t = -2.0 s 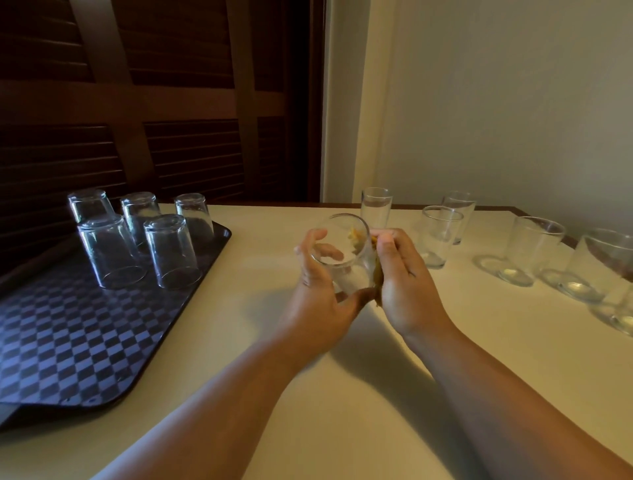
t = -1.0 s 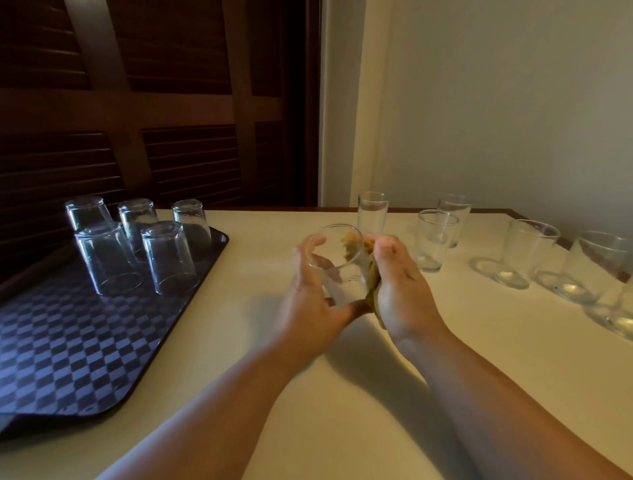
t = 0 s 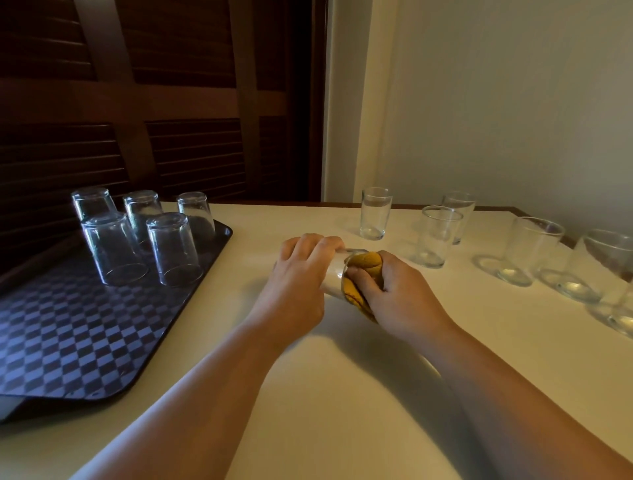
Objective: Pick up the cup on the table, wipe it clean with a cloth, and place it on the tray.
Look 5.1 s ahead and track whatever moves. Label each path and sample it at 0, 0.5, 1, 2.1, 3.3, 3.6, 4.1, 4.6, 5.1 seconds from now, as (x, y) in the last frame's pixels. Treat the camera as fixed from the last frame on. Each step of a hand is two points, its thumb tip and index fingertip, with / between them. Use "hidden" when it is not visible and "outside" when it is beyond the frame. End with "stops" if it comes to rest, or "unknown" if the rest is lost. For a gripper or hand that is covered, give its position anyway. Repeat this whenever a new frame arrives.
yellow cloth: (361, 277) (363, 279) (360, 278) (364, 277) (359, 280) (386, 248) (363, 271) (384, 253) (276, 334)
clear drinking glass: (334, 273) (335, 263) (329, 275) (339, 265) (334, 263) (352, 238) (290, 236) (345, 276) (133, 292)
left hand: (319, 284)/(341, 241) (327, 263)/(323, 232) (343, 297)/(330, 250) (327, 265)/(315, 240) (332, 265)/(317, 234) (315, 244)/(298, 230) (317, 255)/(281, 223) (355, 299)/(343, 251) (137, 298)/(135, 282)
right hand: (350, 265)/(358, 267) (348, 263)/(344, 271) (351, 269)/(350, 270) (352, 266)/(348, 273) (345, 272)/(339, 286) (383, 244)/(386, 234) (357, 257)/(354, 247) (374, 250)/(373, 242) (258, 358)/(269, 315)

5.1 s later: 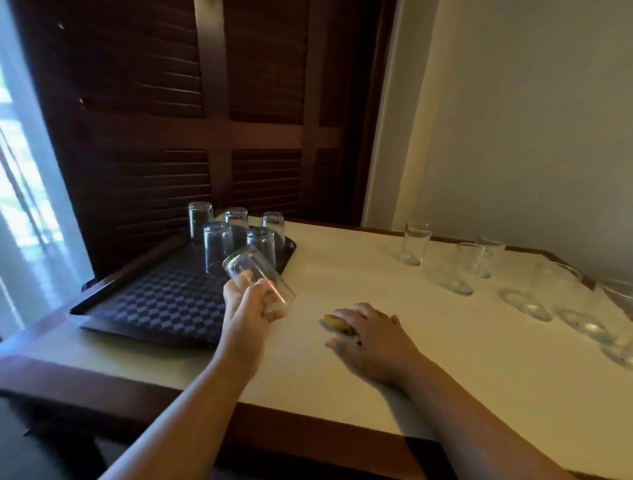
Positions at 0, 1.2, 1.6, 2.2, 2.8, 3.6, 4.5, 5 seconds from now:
yellow cloth: (338, 324) (311, 304) (452, 367) (502, 325) (463, 304) (410, 276) (411, 266) (410, 270)
clear drinking glass: (258, 278) (182, 242) stops
clear drinking glass: (467, 268) (467, 268) (467, 268) (467, 268) (409, 285) (382, 275) (384, 269) (381, 269)
left hand: (263, 282)/(254, 273) (208, 285)/(182, 251) (372, 356)/(357, 335) (493, 290)/(446, 253) (433, 281)/(409, 272) (397, 298)/(381, 267) (404, 295)/(381, 260) (386, 300)/(380, 259)
right hand: (328, 337)/(332, 311) (297, 305)/(313, 319) (435, 368)/(444, 370) (496, 329)/(494, 324) (466, 308)/(470, 309) (404, 274)/(412, 263) (408, 272)/(403, 250) (405, 274)/(401, 252)

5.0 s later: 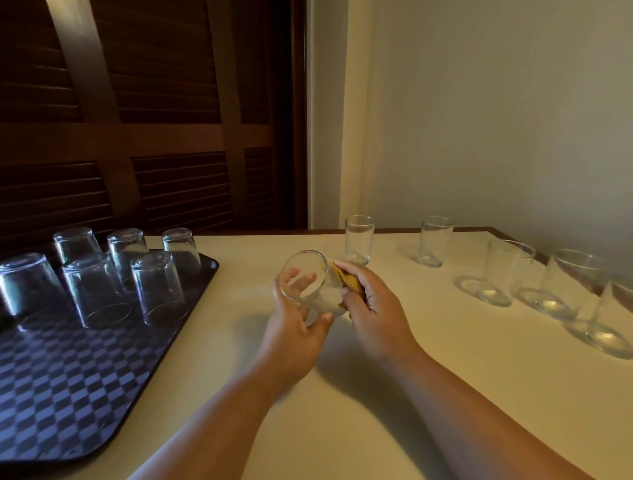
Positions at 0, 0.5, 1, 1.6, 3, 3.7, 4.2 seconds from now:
yellow cloth: (349, 280) (336, 275) (343, 283) (364, 277) (354, 280) stops
clear drinking glass: (314, 284) (311, 291) (302, 273) (321, 284) (312, 282) (315, 280) (318, 289)
left hand: (326, 323)/(309, 271) (334, 315)/(308, 276) (329, 304)/(283, 264) (341, 321)/(308, 269) (339, 316)/(316, 278) (344, 313)/(310, 275) (346, 321)/(304, 265)
right hand: (344, 286)/(335, 258) (337, 285)/(326, 255) (358, 284)/(341, 287) (351, 280)/(360, 253) (345, 287)/(340, 258) (347, 281)/(341, 251) (343, 281)/(338, 252)

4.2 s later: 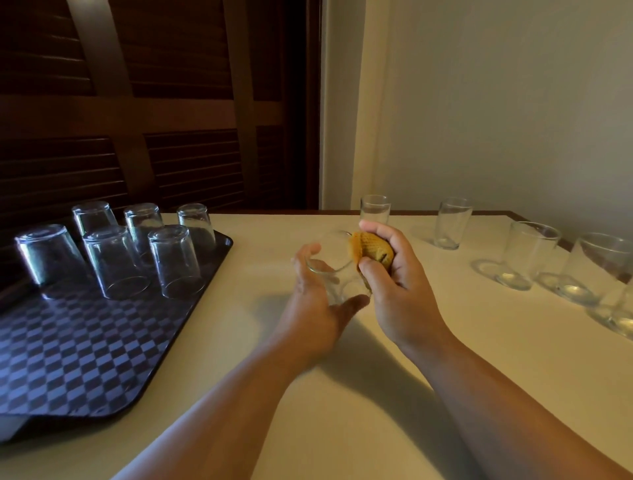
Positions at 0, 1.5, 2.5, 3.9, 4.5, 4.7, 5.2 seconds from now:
yellow cloth: (372, 252) (362, 254) (357, 275) (365, 292) (375, 275) (370, 285) (357, 297)
clear drinking glass: (336, 265) (340, 279) (330, 277) (344, 281) (342, 288) (344, 275) (338, 281)
left hand: (364, 298)/(323, 241) (330, 304)/(340, 249) (321, 297)/(327, 246) (335, 279)/(328, 249) (341, 301)/(337, 257) (335, 277)/(330, 247) (329, 276)/(324, 243)
right hand: (363, 257)/(359, 227) (350, 261)/(355, 217) (339, 268)/(343, 237) (351, 283)/(351, 292) (365, 280)/(363, 272) (357, 274)/(355, 278) (338, 288)/(337, 293)

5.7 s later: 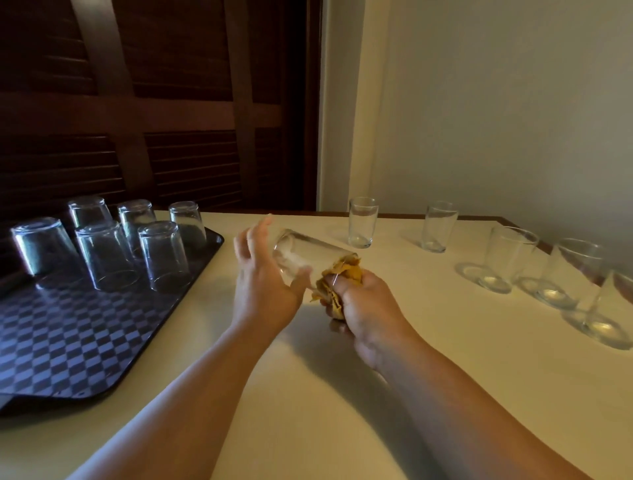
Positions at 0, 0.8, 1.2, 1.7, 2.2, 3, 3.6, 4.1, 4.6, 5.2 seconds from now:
yellow cloth: (337, 284) (348, 260) (350, 263) (339, 275) (301, 331) (295, 359) (302, 358) (383, 293) (383, 261) (357, 293)
clear drinking glass: (312, 260) (271, 256) (321, 279) (302, 269) (197, 306) (109, 299) (126, 294) stops
clear drinking glass: (362, 222) (362, 222) (362, 222) (362, 222) (362, 222) (362, 222) (362, 222) (362, 222) (361, 221) (291, 270)
left hand: (302, 270)/(275, 223) (299, 265)/(263, 236) (329, 300)/(319, 250) (323, 285)/(298, 251) (210, 304)/(213, 296) (134, 314)/(79, 278) (223, 348)/(199, 296) (352, 289)/(322, 267) (378, 230)/(358, 223) (328, 267)/(312, 274)
right hand: (327, 274)/(326, 277) (339, 259)/(356, 239) (333, 260)/(338, 249) (325, 269)/(328, 256) (302, 346)/(297, 319) (278, 386)/(290, 339) (295, 366)/(301, 347) (392, 292)/(386, 288) (381, 258)/(383, 256) (348, 299)/(354, 289)

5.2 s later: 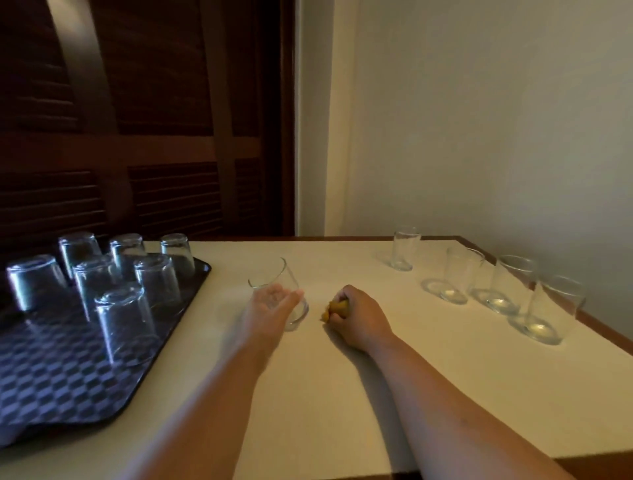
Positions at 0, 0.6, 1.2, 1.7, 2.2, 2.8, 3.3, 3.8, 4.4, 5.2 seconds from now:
yellow cloth: (336, 310) (332, 285) (341, 283) (359, 280) (327, 278) (317, 279) (330, 271) (336, 265) stops
clear drinking glass: (279, 293) (301, 286) (312, 286) (302, 278) (302, 280) (299, 285) (307, 284) (313, 288) (315, 284) (310, 278)
left hand: (311, 289)/(297, 295) (316, 310)/(298, 280) (332, 322)/(309, 269) (324, 306)/(296, 266) (324, 314)/(301, 268) (326, 310)/(299, 269) (321, 314)/(300, 268) (335, 318)/(313, 273) (322, 311)/(303, 261) (318, 304)/(299, 259)
right hand: (329, 316)/(334, 307) (327, 275)/(321, 260) (337, 269)/(327, 255) (363, 263)/(353, 263) (330, 270)/(316, 279) (319, 282)/(308, 253) (332, 270)/(317, 257) (337, 265)/(323, 256) (336, 265)/(325, 244) (334, 262)/(329, 242)

